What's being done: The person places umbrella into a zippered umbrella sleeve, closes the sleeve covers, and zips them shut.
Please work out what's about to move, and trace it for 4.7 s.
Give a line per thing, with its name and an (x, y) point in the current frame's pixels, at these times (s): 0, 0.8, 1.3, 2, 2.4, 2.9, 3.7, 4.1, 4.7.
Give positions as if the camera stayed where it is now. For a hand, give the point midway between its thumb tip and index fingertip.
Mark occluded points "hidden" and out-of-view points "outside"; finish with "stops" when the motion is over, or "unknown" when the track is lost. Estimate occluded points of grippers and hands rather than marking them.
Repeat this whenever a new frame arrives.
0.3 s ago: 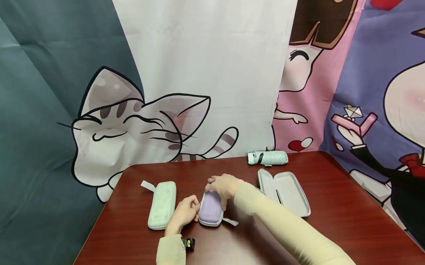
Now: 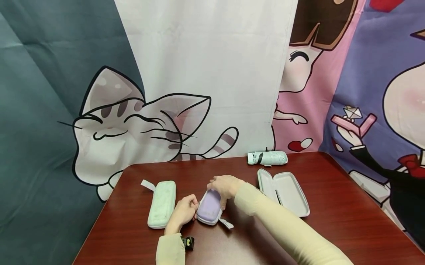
purple zippered umbrella case: (212, 202) (212, 198) (213, 196) stops
left hand: (197, 208) (193, 207) (192, 206) (192, 206) (193, 206) (193, 206) (194, 204) (195, 203) (194, 199)
right hand: (215, 202) (216, 197) (217, 196) stops

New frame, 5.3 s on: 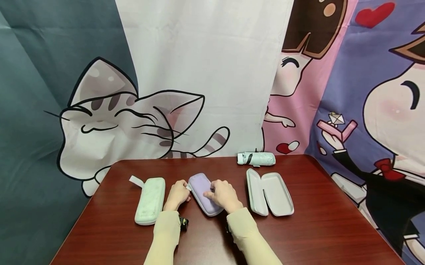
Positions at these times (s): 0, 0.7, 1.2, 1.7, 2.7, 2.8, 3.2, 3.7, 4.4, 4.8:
left hand: (186, 191) (192, 186) (194, 184) (192, 183) (196, 172) (199, 171) (219, 173) (243, 179) (252, 189) (250, 191)
right hand: (206, 194) (206, 197) (205, 199) (205, 197) (218, 173) (221, 169) (235, 160) (248, 162) (250, 158) (251, 159)

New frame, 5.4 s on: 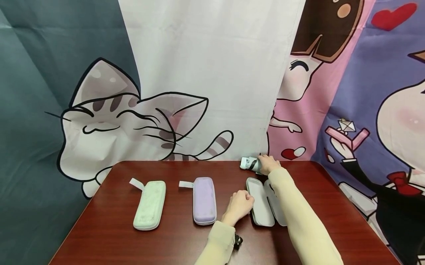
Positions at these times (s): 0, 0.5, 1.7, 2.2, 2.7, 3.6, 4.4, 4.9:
folded mint umbrella: (260, 165) (260, 167) (270, 162) (274, 177) (278, 190) (280, 202) stops
right hand: (260, 164) (260, 166) (271, 163) (275, 178) (279, 190) (282, 200) stops

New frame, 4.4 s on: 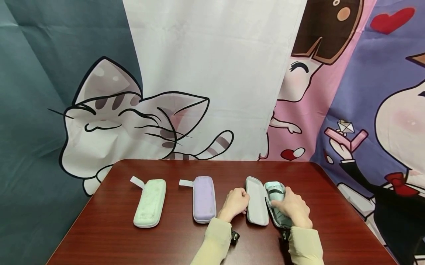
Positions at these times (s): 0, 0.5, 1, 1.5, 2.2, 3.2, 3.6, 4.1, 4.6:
pale mint zippered umbrella case: (268, 202) (268, 202) (269, 203) (269, 203) (270, 203) (271, 202) (275, 202) (279, 202) (281, 203)
left hand: (247, 200) (248, 199) (249, 200) (248, 200) (249, 200) (258, 191) (269, 191) (278, 192) (284, 194)
right hand: (280, 200) (280, 200) (284, 196) (292, 195) (288, 200) stops

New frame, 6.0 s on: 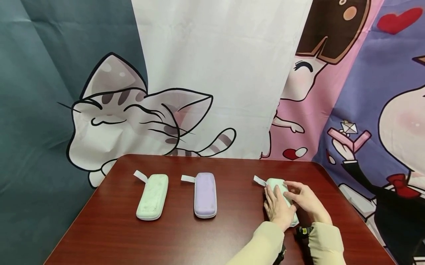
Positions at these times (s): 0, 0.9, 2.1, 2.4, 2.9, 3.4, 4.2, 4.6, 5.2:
left hand: (287, 195) (268, 190) (266, 197) (266, 198) (265, 200) (262, 202) (252, 201) stops
right hand: (284, 190) (276, 193) (284, 205) (284, 205) (283, 205) (281, 205) (278, 202) (275, 199) (262, 199)

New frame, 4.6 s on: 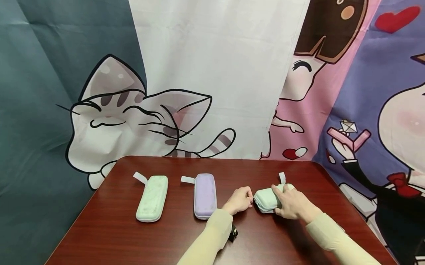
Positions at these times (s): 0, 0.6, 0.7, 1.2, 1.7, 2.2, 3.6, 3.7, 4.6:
right hand: (275, 200) (262, 199) (262, 198) (260, 198) (259, 197) (262, 201) (269, 201) stops

